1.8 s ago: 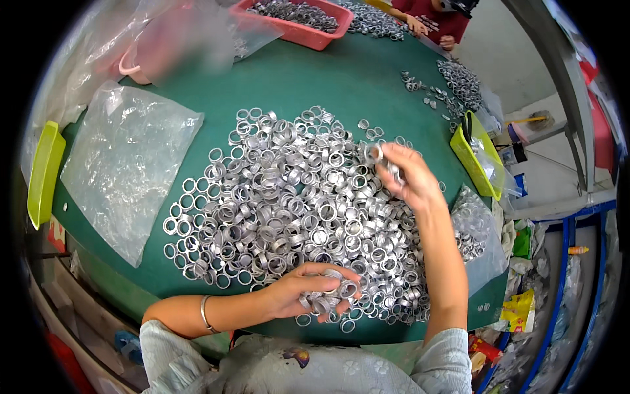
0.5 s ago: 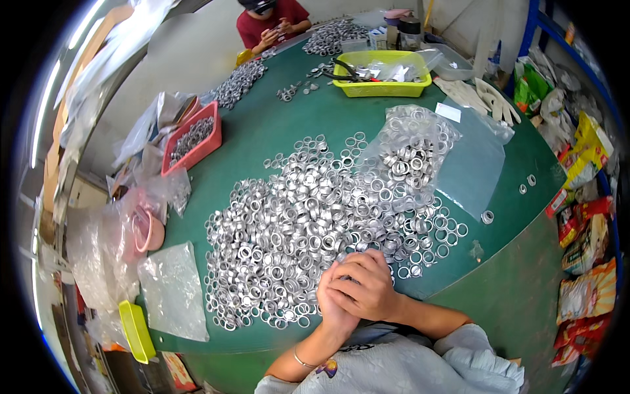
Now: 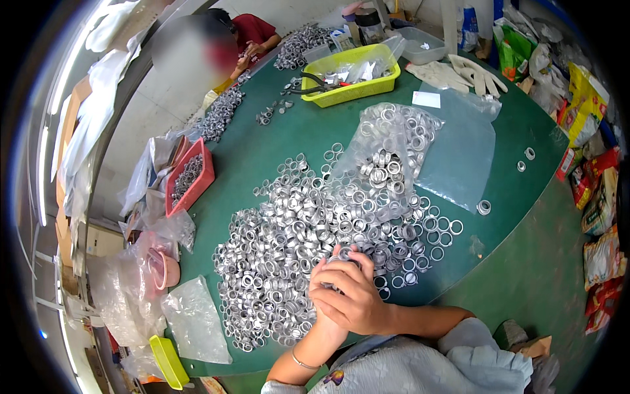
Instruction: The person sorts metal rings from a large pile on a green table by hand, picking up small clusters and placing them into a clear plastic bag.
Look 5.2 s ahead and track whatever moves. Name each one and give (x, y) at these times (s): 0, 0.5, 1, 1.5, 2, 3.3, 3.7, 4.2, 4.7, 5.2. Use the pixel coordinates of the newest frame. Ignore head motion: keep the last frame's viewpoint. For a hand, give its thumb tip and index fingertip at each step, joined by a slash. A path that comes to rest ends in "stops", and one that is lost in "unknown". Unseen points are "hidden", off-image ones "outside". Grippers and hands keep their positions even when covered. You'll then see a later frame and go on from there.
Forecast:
clear plastic bag of metal rings: (385, 161) (385, 161) (397, 153) (389, 151) (369, 102) (344, 164) stops
handful of silver metal rings: (345, 255) (361, 170) hidden hidden hidden hidden hidden hidden hidden hidden
left hand: (324, 268)/(342, 255) (341, 160)/(359, 150) (384, 166)/(383, 138) (345, 189)/(330, 185) (311, 71)/(319, 93) (332, 276)/(323, 244) (325, 301)/(321, 280) (310, 264)/(300, 243) (280, 262)/(277, 249) (254, 277)/(252, 270)
right hand: (319, 305)/(316, 295) (350, 286)/(348, 280) (367, 262)/(382, 241) (407, 209)/(416, 214) (402, 74)/(400, 92) (349, 283)/(326, 252) (354, 303)/(335, 293) (331, 269)/(311, 245) (351, 242)/(339, 223) (314, 266)/(294, 245)

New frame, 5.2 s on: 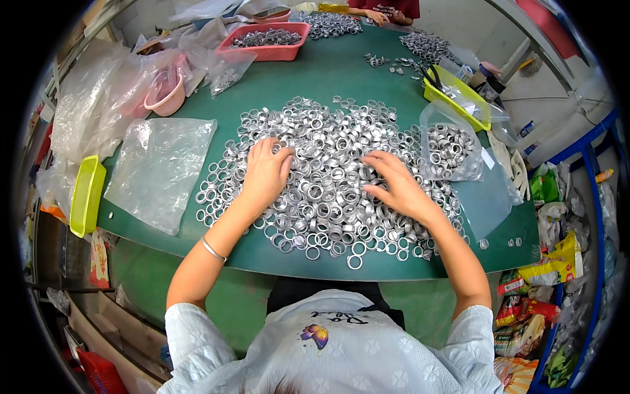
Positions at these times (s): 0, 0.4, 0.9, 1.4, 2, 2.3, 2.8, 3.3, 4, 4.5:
left hand: (285, 161)/(289, 152) (322, 197)/(325, 178) (297, 167)/(293, 154) (326, 140)/(322, 122) (327, 159)/(332, 135) (330, 183)/(343, 167) (348, 174)/(360, 148) (331, 197)/(345, 185) (367, 274)/(392, 251) (326, 255)/(345, 228)
right hand: (366, 190)/(364, 162) (353, 194)/(354, 179) (398, 156)/(400, 142) (357, 152)/(365, 125) (354, 165)/(357, 150) (357, 196)/(356, 184) (362, 142)/(363, 142) (352, 204)/(352, 169) (383, 202)/(378, 183) (363, 166)/(361, 149)

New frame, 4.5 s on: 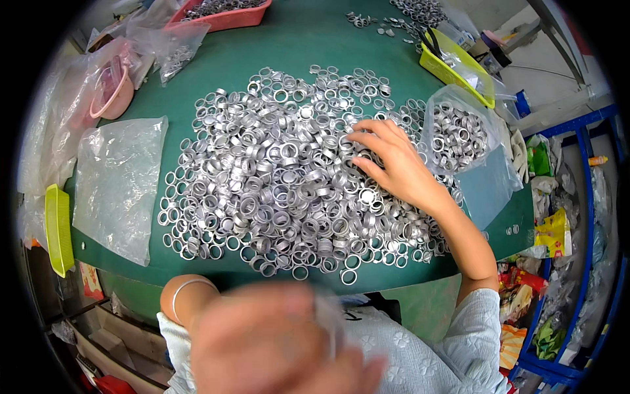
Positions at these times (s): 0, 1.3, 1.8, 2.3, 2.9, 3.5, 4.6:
left hand: (326, 348)/(352, 340) (259, 207)/(259, 180) (267, 182)/(267, 162) (268, 183)/(267, 163) (270, 186)/(267, 164) (271, 193)/(269, 179) (282, 205)/(284, 170)
right hand: (354, 162)/(351, 139) (349, 175)/(343, 152) (327, 205)/(318, 176) (310, 215)/(292, 184) (348, 163)/(349, 142) (357, 149)/(357, 131) (301, 193)/(285, 181)

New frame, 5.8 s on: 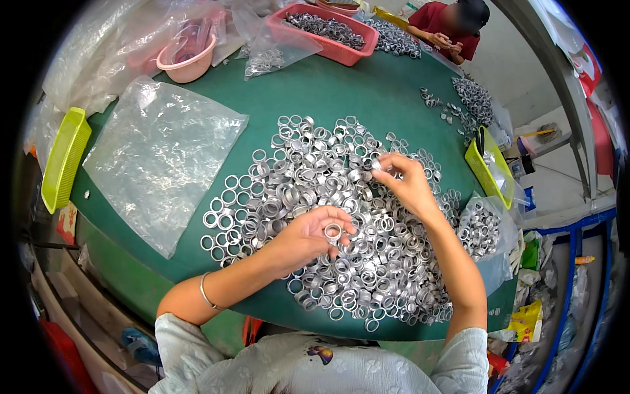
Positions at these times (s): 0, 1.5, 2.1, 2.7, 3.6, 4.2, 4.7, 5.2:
handful of silver metal rings: (335, 233) (331, 277) (332, 282) (332, 294) (337, 289) (337, 299) (337, 282) (332, 278)
left hand: (338, 241)/(352, 220) (350, 269)/(372, 261) (357, 271)/(376, 266) (362, 286)/(379, 282) (357, 264)/(371, 284) (367, 295)/(375, 297) (349, 255)/(369, 270) (341, 242)/(363, 268)
right hand: (371, 180)/(375, 174) (327, 222)/(313, 186) (335, 226)/(320, 195) (393, 216)/(389, 206) (345, 231)/(342, 209) (329, 231)/(327, 210) (372, 240)/(364, 211) (366, 267)/(357, 229)

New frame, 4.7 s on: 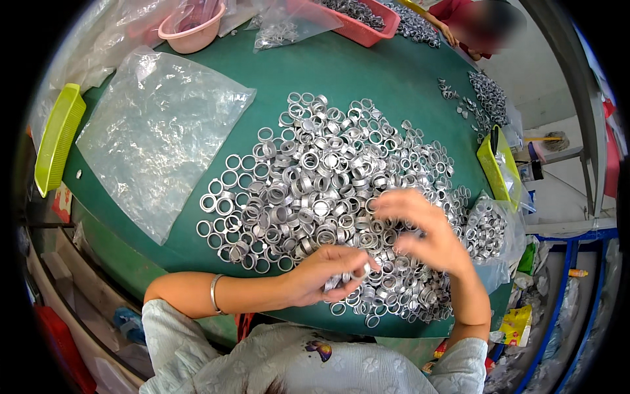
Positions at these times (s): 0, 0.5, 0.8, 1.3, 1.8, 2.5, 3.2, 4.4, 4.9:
handful of silver metal rings: (343, 279) (338, 274) (338, 289) (338, 286) (340, 288) (341, 289) stops
left hand: (359, 251)/(376, 267) (351, 236)/(372, 266) (365, 274)/(377, 282) (367, 279)/(376, 285) (370, 281)/(381, 285) (365, 279)/(375, 285) (366, 293)/(377, 292) (365, 297)/(382, 292) (366, 297)/(382, 295)
right hand: (384, 237)/(378, 204) (373, 262)/(367, 222) (387, 215)/(384, 195) (381, 202)/(381, 188) (375, 198)/(377, 192) (382, 203)/(377, 185) (411, 203)/(412, 191) (389, 236)/(388, 215) (396, 234)/(398, 220)

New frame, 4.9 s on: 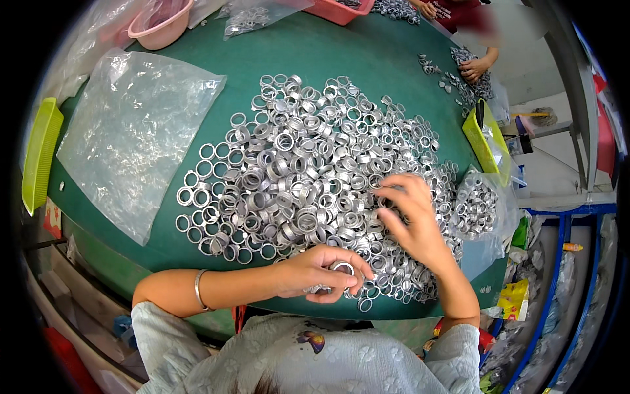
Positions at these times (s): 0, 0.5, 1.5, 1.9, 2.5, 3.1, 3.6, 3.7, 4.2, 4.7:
handful of silver metal rings: (333, 278) (333, 284) (334, 289) (332, 282) (332, 302) (335, 309) (338, 307) (338, 308) (338, 307) (342, 299)
silver metal ring: hidden hidden (383, 221) (361, 266) hidden hidden hidden hidden hidden hidden
left hand: (355, 282)/(373, 279) (360, 268)/(373, 277) (361, 274)/(375, 283) (358, 275)/(374, 278) (358, 312)/(359, 320) (349, 330)/(349, 335) (350, 328)/(352, 331) (351, 329)/(352, 332) (350, 328)/(352, 331) (357, 319)/(359, 323)
right hand: (383, 213)/(383, 198) (379, 238)/(379, 220) (386, 229)/(387, 225) (371, 273)/(371, 266) (359, 239)/(354, 217) (360, 236)/(352, 221) (326, 231)/(326, 223) (335, 219)/(335, 210) (305, 215)/(300, 192) (294, 186)/(279, 162)

